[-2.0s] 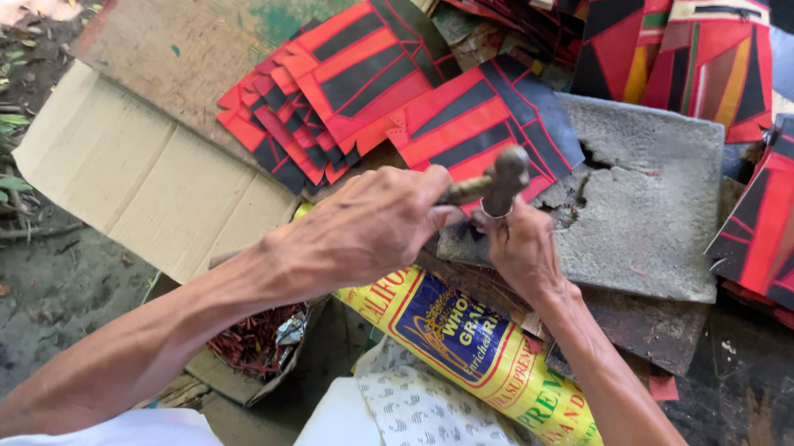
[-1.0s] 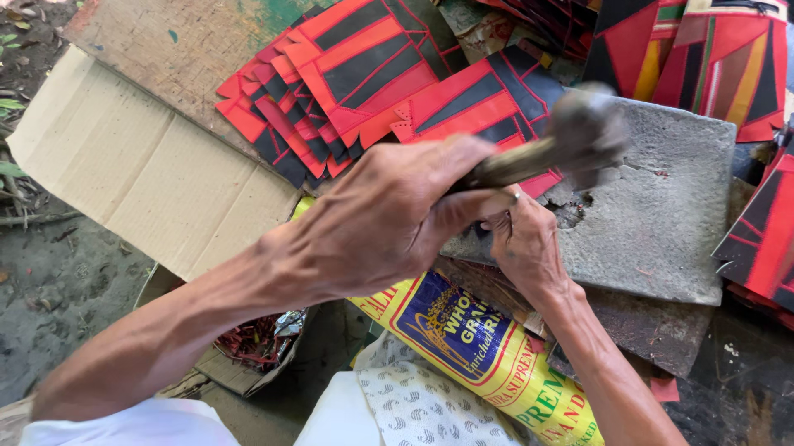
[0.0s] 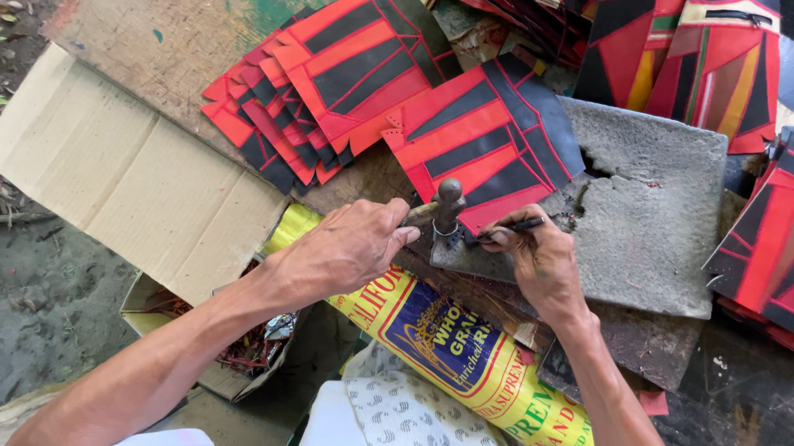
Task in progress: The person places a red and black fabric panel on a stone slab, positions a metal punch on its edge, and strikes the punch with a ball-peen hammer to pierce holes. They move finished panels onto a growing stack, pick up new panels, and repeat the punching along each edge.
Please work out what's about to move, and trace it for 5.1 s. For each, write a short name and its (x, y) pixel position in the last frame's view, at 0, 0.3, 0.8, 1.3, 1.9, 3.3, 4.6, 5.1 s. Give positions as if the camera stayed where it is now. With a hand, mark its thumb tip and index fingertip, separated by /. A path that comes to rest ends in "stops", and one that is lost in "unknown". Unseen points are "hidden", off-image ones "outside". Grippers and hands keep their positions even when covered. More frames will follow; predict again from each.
ball-peen hammer: (417, 216) (416, 215) (416, 213) (507, 159) (562, 170) (488, 218) (476, 212) (464, 203)
left hand: (413, 234)/(390, 227) (413, 232)/(390, 227) (412, 234)/(389, 227) (492, 213)/(472, 192) (544, 242)/(529, 202) (487, 241)/(456, 224) (468, 237)/(441, 220) (459, 229)/(428, 213)
right hand: (502, 229)/(501, 227) (498, 230)/(496, 230) (494, 231)/(495, 229) (484, 232)/(486, 225) (485, 235)/(488, 229) (490, 229)/(486, 218) (494, 218)/(494, 203) (495, 212)/(495, 205)

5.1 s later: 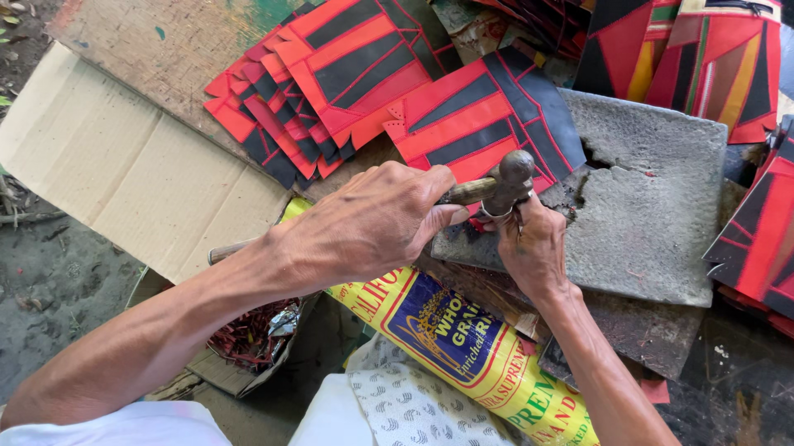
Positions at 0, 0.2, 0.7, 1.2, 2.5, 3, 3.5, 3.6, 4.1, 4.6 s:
ball-peen hammer: (464, 193) (468, 194) (491, 195) (339, 199) stops
thin metal punch: hidden hidden hidden (517, 215) (620, 318) outside (712, 265) (675, 257) (568, 230) (623, 254)
red and black striped panel: (486, 126) (486, 126) (486, 126) (486, 126) (552, 214) outside (779, 221) stops
red and black striped panel: (360, 62) (360, 62) (360, 62) (360, 62) (360, 62) (360, 62) (360, 62) (360, 62) (374, 58) outside
left hand: (459, 218)/(428, 204) (465, 219)/(437, 202) (499, 206)/(478, 193) (355, 205)/(355, 180) (496, 278)/(488, 259) (621, 276)/(654, 241) (328, 96)/(314, 65) (332, 64)/(309, 13) (351, 64)/outside (388, 82)/(379, 64)
right hand: (495, 204)/(495, 197) (489, 208)/(488, 200) (492, 216)/(488, 205) (527, 193)/(507, 201) (603, 302)/(608, 290) outside outside (680, 252)/(674, 240) (563, 229)/(552, 222) (643, 249)/(620, 246)

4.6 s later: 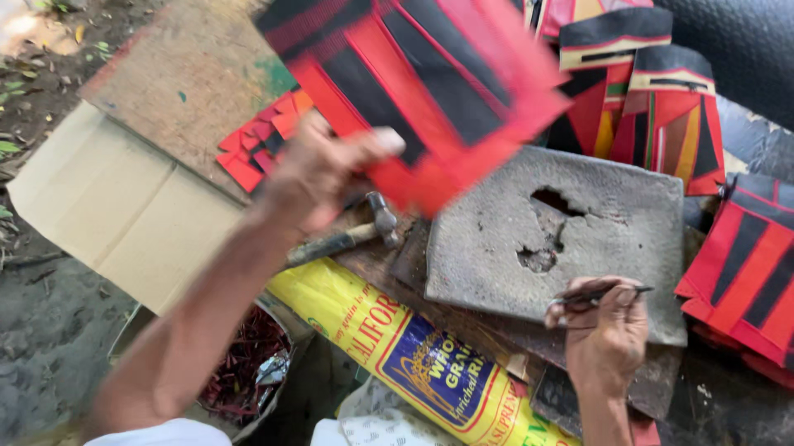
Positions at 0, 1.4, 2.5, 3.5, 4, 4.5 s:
ball-peen hammer: (337, 242) (317, 222) (500, 244) (501, 218) (453, 239) (450, 233)
thin metal punch: (602, 295) (485, 262) hidden hidden (493, 252) (490, 252)
red and black striped panel: (416, 81) (467, 194) stops
left hand: (385, 144)/(378, 128) (335, 230)/(325, 219) (484, 267)/(470, 239) (489, 259)/(480, 221) (441, 265)/(413, 255) (444, 257)/(417, 245)
right hand: (620, 290)/(599, 288) (474, 263)/(479, 260) (467, 271)/(464, 261) (469, 266)/(472, 262) (475, 256)/(475, 242) (476, 254)/(478, 241)

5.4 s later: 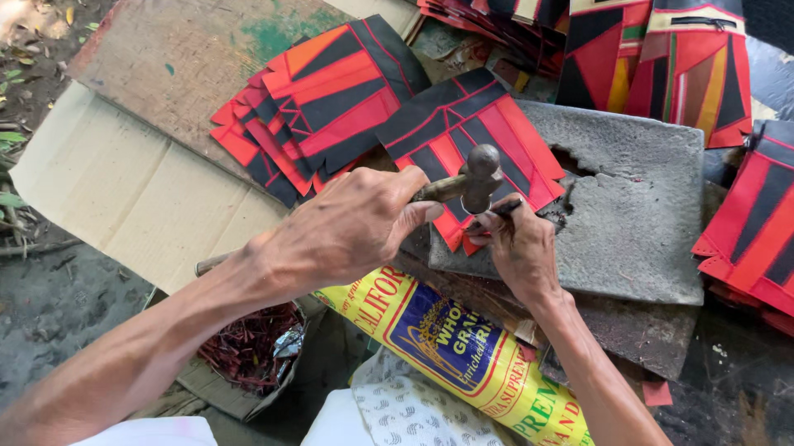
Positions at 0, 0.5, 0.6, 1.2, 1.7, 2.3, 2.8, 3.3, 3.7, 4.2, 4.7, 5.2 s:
ball-peen hammer: (438, 191) (441, 190) (449, 187) (430, 211) (419, 218) (434, 216) (493, 191) (468, 206) (460, 208) (557, 168) (460, 210) (534, 169)
thin metal punch: (496, 213) (492, 217) (495, 214) (500, 214) (502, 231) (500, 233) (492, 236) (509, 225) (507, 226) (510, 222) (513, 218) hidden
left hand: (434, 215)/(404, 206) (438, 215)/(411, 205) (448, 211)/(423, 198) (421, 231)/(400, 226) (419, 233)/(397, 231) (431, 238)/(417, 225) (491, 226)/(477, 203) (460, 233)/(431, 222) (453, 232)/(423, 224) (553, 225)/(525, 191) (453, 234)/(423, 224) (524, 212)/(499, 189)
right hand: (485, 212)/(489, 213) (482, 213)/(482, 207) (481, 216)/(481, 209) (490, 210)/(491, 215) (499, 230)/(491, 228) (493, 232)/(488, 227) (486, 242)/(483, 233) (490, 228)/(495, 217) (490, 228)/(494, 225) (483, 243)/(490, 234) (495, 222)/(495, 204) (490, 234)/(487, 229)

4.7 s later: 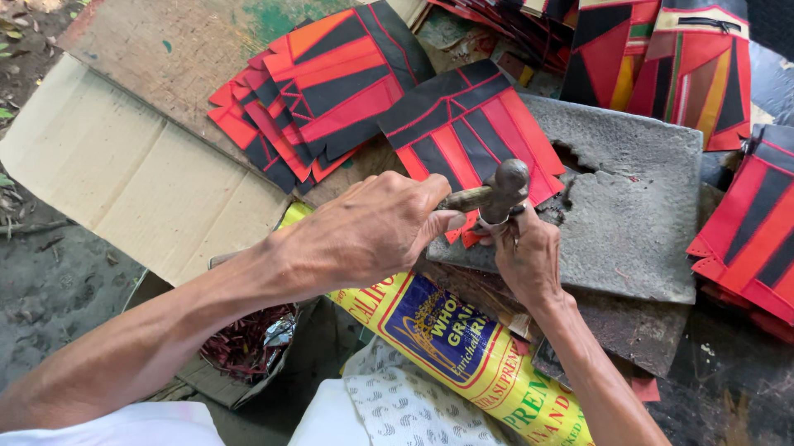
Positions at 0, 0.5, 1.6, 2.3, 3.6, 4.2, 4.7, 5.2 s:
ball-peen hammer: (462, 201) (544, 154) (562, 155) (466, 150) (430, 103) (448, 80) (426, 133) (427, 201)
thin metal punch: (511, 213) hidden hidden (482, 210) (562, 229) (511, 222) (504, 225) (502, 223)
red and black striped panel: hidden hidden hidden hidden (460, 154) (471, 144) (487, 135) (487, 135)
left hand: (453, 224)/(423, 213) (534, 198)/(507, 175) (557, 197)/(528, 170) (465, 187)/(453, 165) (416, 133)/(420, 117) (432, 106)/(436, 87) (438, 157)/(411, 151) (437, 227)/(419, 211)
right hand: (493, 216)/(494, 199) (487, 228)/(484, 223) (485, 224)/(478, 215) (473, 220)/(477, 215) (552, 225)/(552, 221) (504, 222)/(501, 223) (499, 223)/(494, 223) (495, 223)/(490, 222)

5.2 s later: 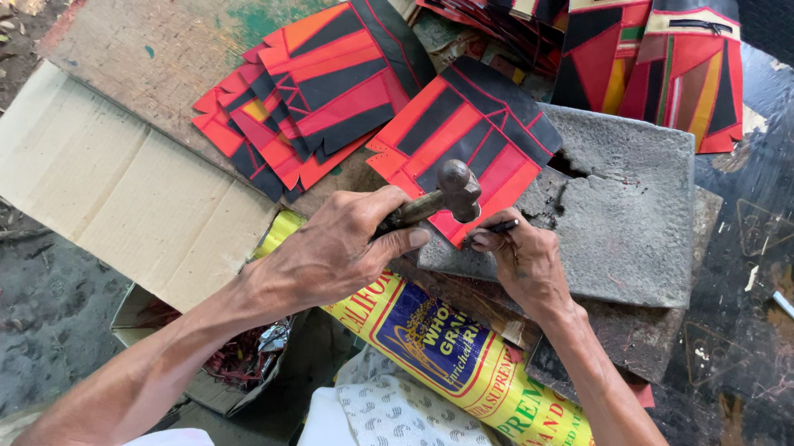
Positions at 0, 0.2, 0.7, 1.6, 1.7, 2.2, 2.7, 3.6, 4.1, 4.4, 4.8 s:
ball-peen hammer: (416, 211) (423, 217) (496, 160) (437, 207) (438, 207) (549, 162) (451, 208) (514, 175) (454, 202) (455, 202) (552, 121)
thin metal punch: (494, 229) (489, 231) (478, 227) (500, 220) (500, 220) (503, 217) (506, 213) (507, 212) (508, 211) (508, 211) hidden
left hand: (425, 238)/(407, 221) (432, 243)/(422, 221) (492, 221)/(486, 179) (433, 232)/(410, 221) (432, 232)/(409, 221) (528, 229)/(523, 178) (441, 237)/(414, 223) (511, 207)/(503, 177) (447, 225)/(422, 214) (447, 226)/(422, 214) (517, 195)/(513, 156)
right hand: (487, 229)/(482, 228) (478, 235)/(478, 230) (469, 236)/(468, 225) (487, 222)/(489, 222) (484, 222)/(487, 221) (482, 231)/(474, 222) (498, 215)/(487, 199) (484, 225)/(477, 221) (498, 210)/(487, 197) (493, 210)/(486, 205) (477, 219)/(478, 212)

